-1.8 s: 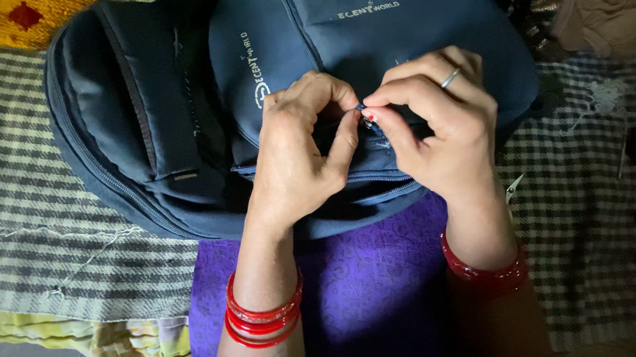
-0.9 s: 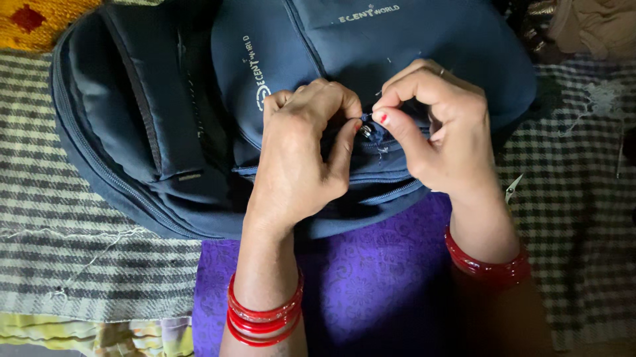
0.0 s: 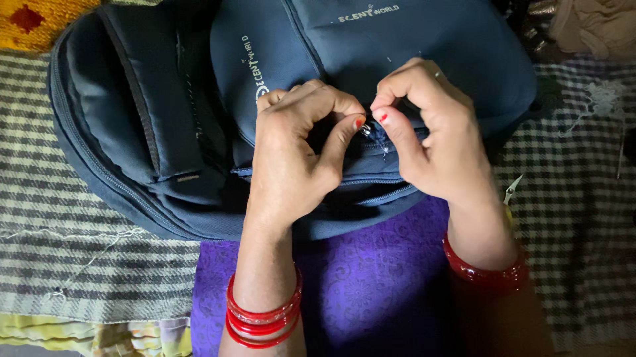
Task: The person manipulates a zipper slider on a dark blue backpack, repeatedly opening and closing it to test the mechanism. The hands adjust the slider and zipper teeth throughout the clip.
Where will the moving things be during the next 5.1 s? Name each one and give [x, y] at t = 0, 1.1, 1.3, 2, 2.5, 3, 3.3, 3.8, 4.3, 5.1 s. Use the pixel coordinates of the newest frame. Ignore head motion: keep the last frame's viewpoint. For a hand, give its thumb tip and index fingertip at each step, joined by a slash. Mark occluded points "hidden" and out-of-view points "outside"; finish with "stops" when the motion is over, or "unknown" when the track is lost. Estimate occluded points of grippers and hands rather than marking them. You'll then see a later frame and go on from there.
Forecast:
metal zipper slider: [367, 130] [365, 119] [365, 114] [361, 108] [352, 97] [353, 96] [354, 98] [352, 100] [353, 109] [352, 109]
left hand: [357, 122]/[354, 120] [347, 115]/[346, 106] [349, 115]/[345, 108] [349, 115]/[347, 110] [343, 117]/[341, 113] [342, 115]/[342, 112] [344, 112]/[341, 108] [343, 108]/[340, 110] [346, 129]/[339, 116] [347, 122]/[328, 103]
right hand: [381, 108]/[387, 109] [373, 121]/[372, 107] [380, 104]/[372, 101] [372, 104]/[368, 99] [366, 85]/[364, 67] [365, 90]/[363, 80] [364, 92]/[363, 82] [366, 99]/[365, 89] [363, 106]/[361, 96] [360, 105]/[364, 77]

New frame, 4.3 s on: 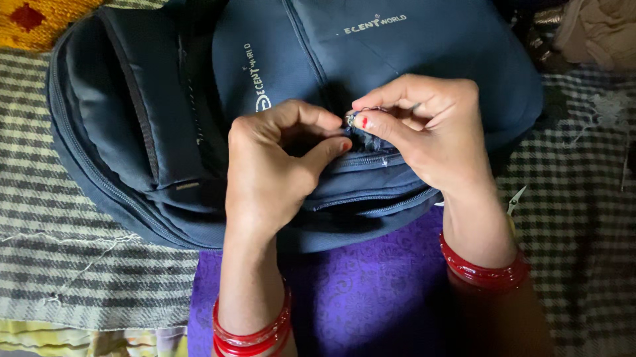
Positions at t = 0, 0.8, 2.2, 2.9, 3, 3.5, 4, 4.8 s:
metal zipper slider: [352, 118] [351, 119] [360, 119] [361, 112] [362, 110] [358, 120] [354, 123] [356, 128]
left hand: [345, 139]/[338, 126] [346, 132]/[326, 113] [340, 132]/[342, 118] [333, 136]/[342, 122] [330, 137]/[342, 123] [325, 140]/[339, 125] [321, 140]/[339, 124] [327, 136]/[339, 119]
right hand: [363, 116]/[361, 105] [359, 115]/[364, 86] [370, 115]/[370, 106] [373, 103]/[375, 93] [377, 104]/[379, 94] [373, 106]/[368, 104] [369, 109]/[363, 104] [367, 114]/[364, 112]

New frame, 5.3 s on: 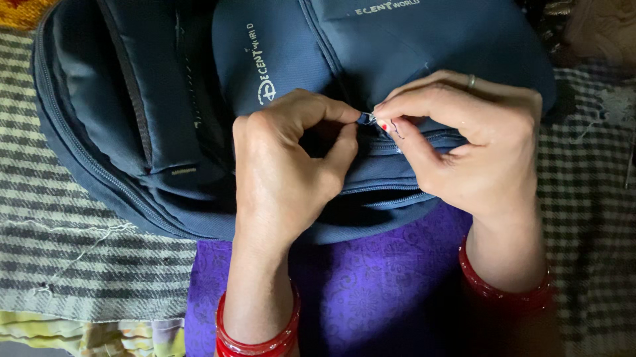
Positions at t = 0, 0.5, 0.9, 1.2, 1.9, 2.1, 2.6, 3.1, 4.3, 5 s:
right hand: [383, 107]/[384, 99] [388, 105]/[391, 104] [384, 111]/[389, 104] [384, 111]/[389, 104] [385, 108]/[389, 104] [382, 110]/[387, 103] [387, 113]/[394, 108] [381, 114]/[391, 111] [381, 109]/[382, 105] [383, 105]/[384, 97]

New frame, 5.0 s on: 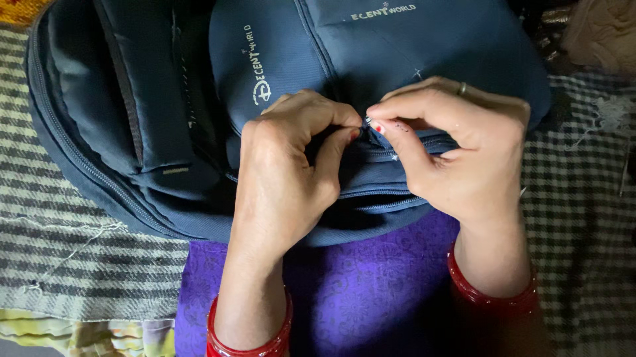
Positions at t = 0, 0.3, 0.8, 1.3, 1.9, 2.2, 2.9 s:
metal zipper slider: [368, 122] [360, 123] [361, 130] [363, 132] [350, 148] [350, 152] [350, 157]
left hand: [350, 129]/[354, 117] [347, 129]/[339, 111] [350, 130]/[338, 122] [353, 144]/[351, 134] [344, 165]/[336, 149] [345, 171]/[346, 158] [343, 173]/[324, 150]
right hand: [377, 110]/[377, 102] [375, 115]/[372, 114] [377, 127]/[374, 120] [377, 127]/[378, 124] [364, 152]/[369, 151] [363, 161]/[368, 159] [359, 157]/[367, 156]

